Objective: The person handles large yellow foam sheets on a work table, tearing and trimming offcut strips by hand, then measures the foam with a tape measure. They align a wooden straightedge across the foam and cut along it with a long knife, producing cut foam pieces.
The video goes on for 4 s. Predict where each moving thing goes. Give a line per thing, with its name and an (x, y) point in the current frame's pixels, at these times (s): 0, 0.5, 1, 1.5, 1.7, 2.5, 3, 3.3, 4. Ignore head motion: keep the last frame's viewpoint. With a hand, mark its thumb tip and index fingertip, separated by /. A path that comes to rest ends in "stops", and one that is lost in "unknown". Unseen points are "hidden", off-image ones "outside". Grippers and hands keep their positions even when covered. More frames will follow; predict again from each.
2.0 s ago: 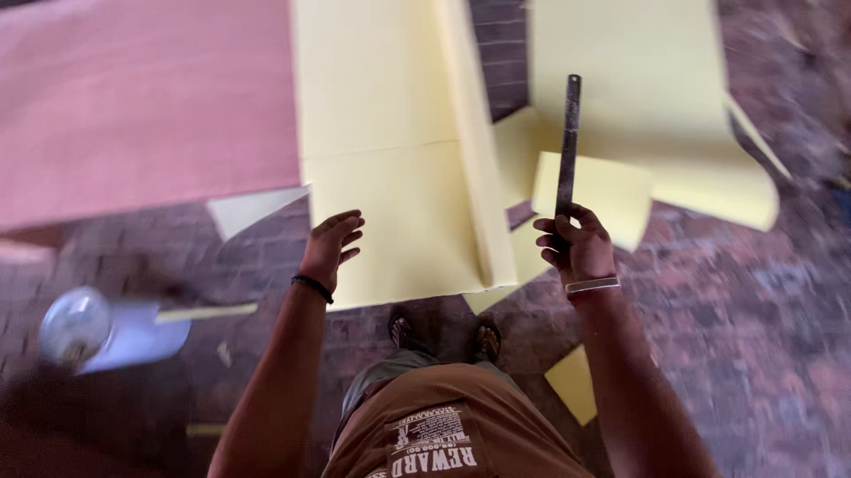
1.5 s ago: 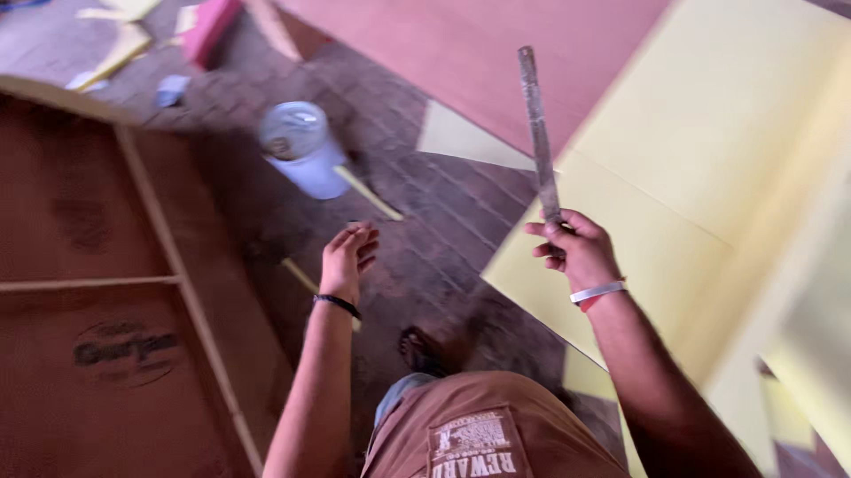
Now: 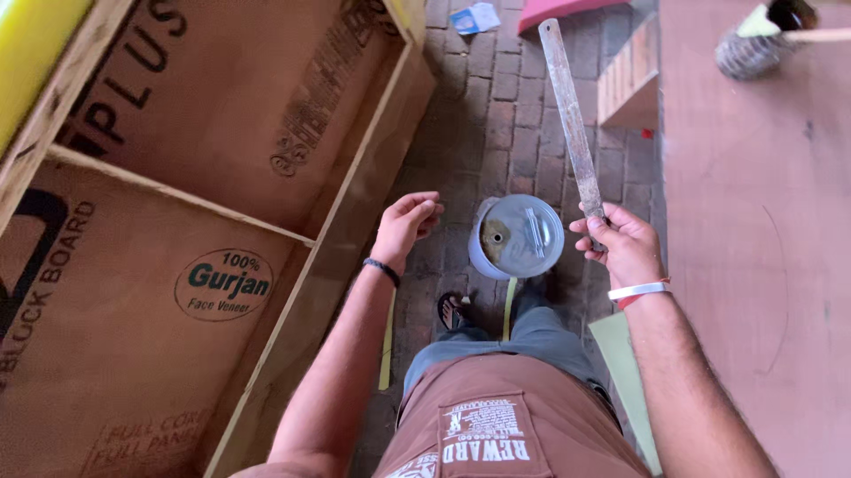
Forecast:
long steel blade: (573, 126) (484, 86) outside outside outside outside outside outside outside
left hand: (428, 203)/(435, 197) (358, 201)/(364, 194) (427, 121)/(429, 120) (559, 1)/(557, 5) outside/(544, 4) (518, 12)/(520, 24) (524, 16)/(525, 29) (525, 21)/(529, 30) (520, 28)/(523, 36)
right hand: (592, 219)/(584, 210) (529, 157)/(519, 152) (596, 54)/(592, 53) outside outside outside outside outside outside

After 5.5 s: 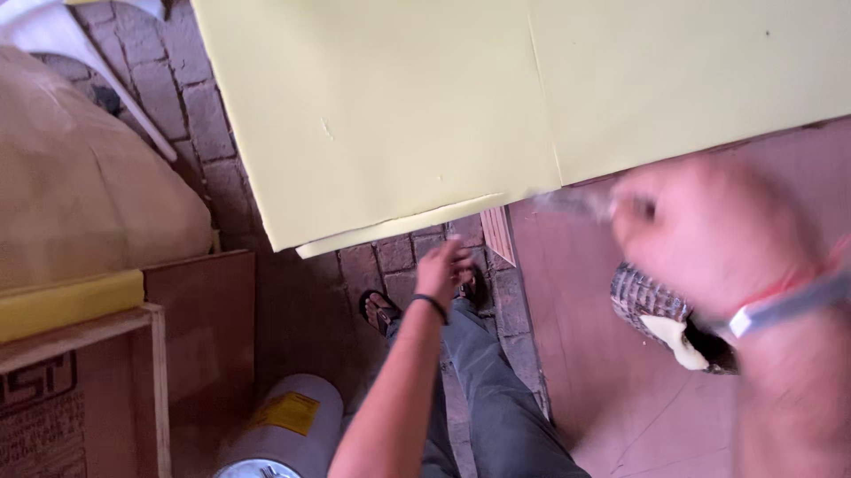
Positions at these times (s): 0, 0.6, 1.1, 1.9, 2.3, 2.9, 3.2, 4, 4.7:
long steel blade: (574, 203) (511, 214) (546, 236) (770, 406) outside outside outside outside outside
narrow yellow foam strip: (402, 226) (404, 228) (418, 265) (606, 265) outside outside outside outside outside
left hand: (458, 233)/(462, 238) (482, 200)/(476, 206) (461, 281)/(459, 279) (490, 375)/(484, 373) outside outside outside outside outside
right hand: (621, 209)/(616, 207) (533, 217)/(528, 209) (614, 266)/(608, 250) outside outside outside outside outside outside

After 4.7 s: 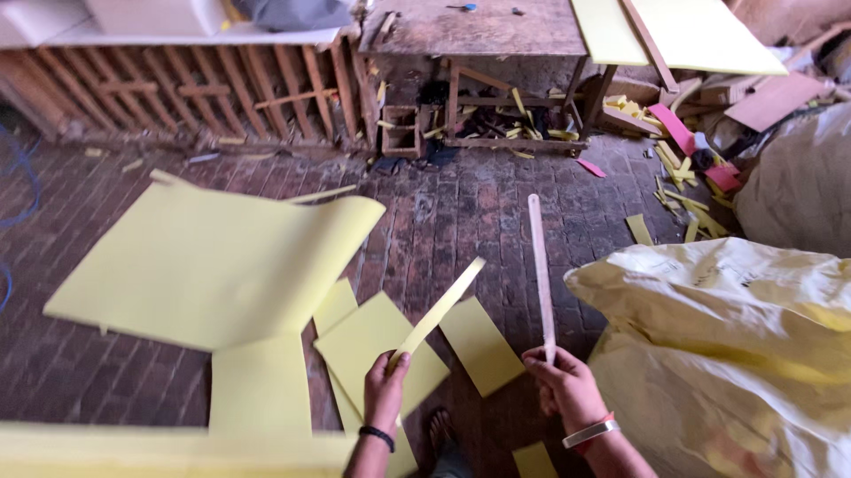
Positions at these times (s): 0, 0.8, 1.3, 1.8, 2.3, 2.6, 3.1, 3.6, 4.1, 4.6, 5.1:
long steel blade: (543, 279) (503, 107) (470, 95) (445, 87) (446, 100) hidden hidden hidden hidden hidden hidden
narrow yellow foam strip: (437, 312) (418, 123) (414, 100) (394, 93) (383, 97) (376, 114) (397, 172) (403, 218) (380, 291) (406, 414) outside
blue tape measure: (469, 7) (469, 7) (469, 7) (469, 7) (450, 29) (417, 29) (379, 35) (363, 105) (307, 184) (306, 293) (312, 433)
left hand: (406, 355)/(408, 355) (416, 152)/(410, 148) (413, 119)/(413, 113) (389, 112)/(391, 113) (393, 116)/(388, 119) (393, 132)/(386, 135) (415, 181)/(401, 189) (422, 221)/(409, 237) (397, 281)/(385, 306) (415, 389)/(410, 422) (400, 475)/outside
right hand: (532, 361)/(529, 359) (494, 131)/(492, 134) (477, 100)/(476, 102) (459, 81)/(464, 82) (449, 52)/(447, 49) (416, 69)/(413, 69) (372, 98)/(367, 102) (352, 159)/(344, 167) (286, 248)/(293, 266) (290, 336)/(294, 359) (260, 444)/(274, 449)

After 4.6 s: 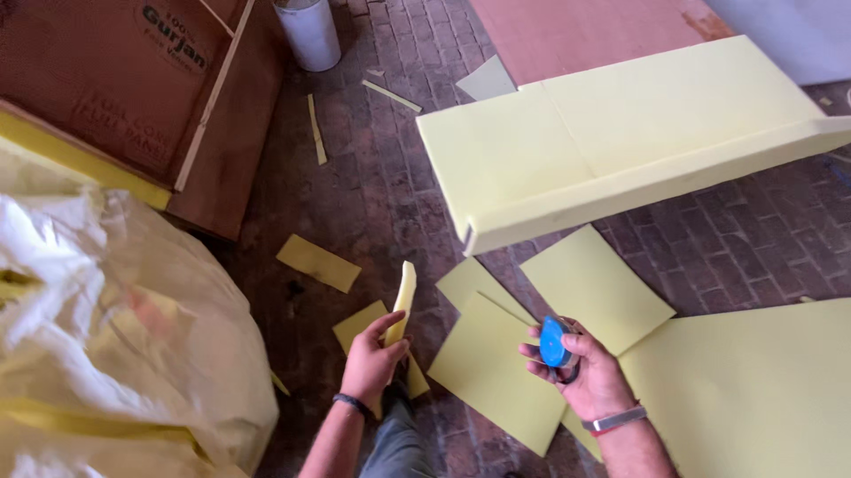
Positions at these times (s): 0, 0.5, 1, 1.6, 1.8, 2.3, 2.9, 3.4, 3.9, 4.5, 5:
narrow yellow foam strip: (402, 305) (385, 205) (394, 196) (458, 170) hidden hidden hidden hidden hidden hidden hidden
blue tape measure: (555, 343) (476, 235) (523, 237) (654, 267) (762, 249) outside outside outside outside outside outside
left hand: (406, 343)/(403, 312) (401, 271)/(404, 243) (421, 255)/(419, 228) (565, 226)/(567, 220) (688, 278)/(682, 280) (752, 186)/(749, 179) (803, 54)/(793, 51) (843, 34)/(837, 41) outside outside outside
right hand: (569, 338)/(551, 323) (530, 241)/(516, 245) (568, 252)/(549, 253) (644, 288)/(645, 281) (682, 292)/(689, 272) (826, 283)/(822, 277) outside outside outside outside outside

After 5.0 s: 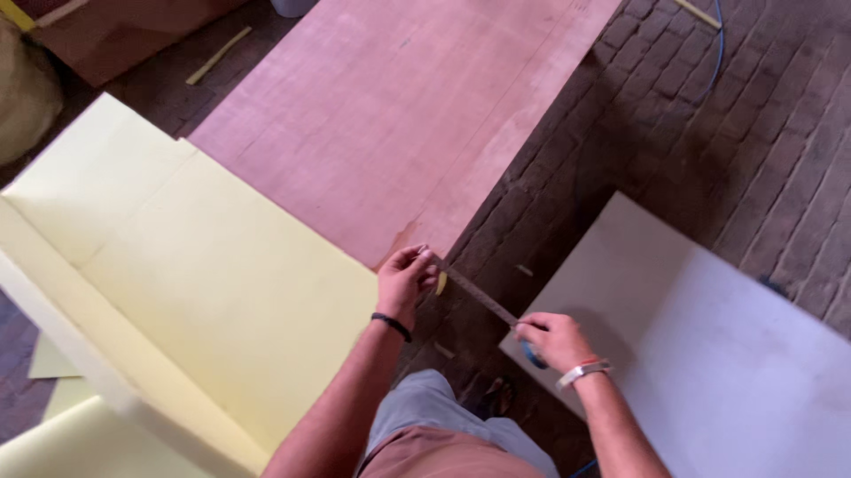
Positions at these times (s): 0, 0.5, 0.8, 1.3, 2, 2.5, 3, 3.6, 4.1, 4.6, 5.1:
blue tape measure: (533, 351) (530, 262) (526, 231) (503, 214) (503, 214) (500, 215) stops
left hand: (427, 255)/(427, 250) (436, 204)/(436, 202) (451, 186)/(453, 186) (443, 181)/(442, 181) stops
right hand: (522, 330)/(519, 330) (518, 244)/(514, 251) (515, 216)/(513, 222) (495, 205)/(493, 209) (493, 203)/(492, 209) (489, 202)/(487, 207) (487, 206)/(486, 211) stops

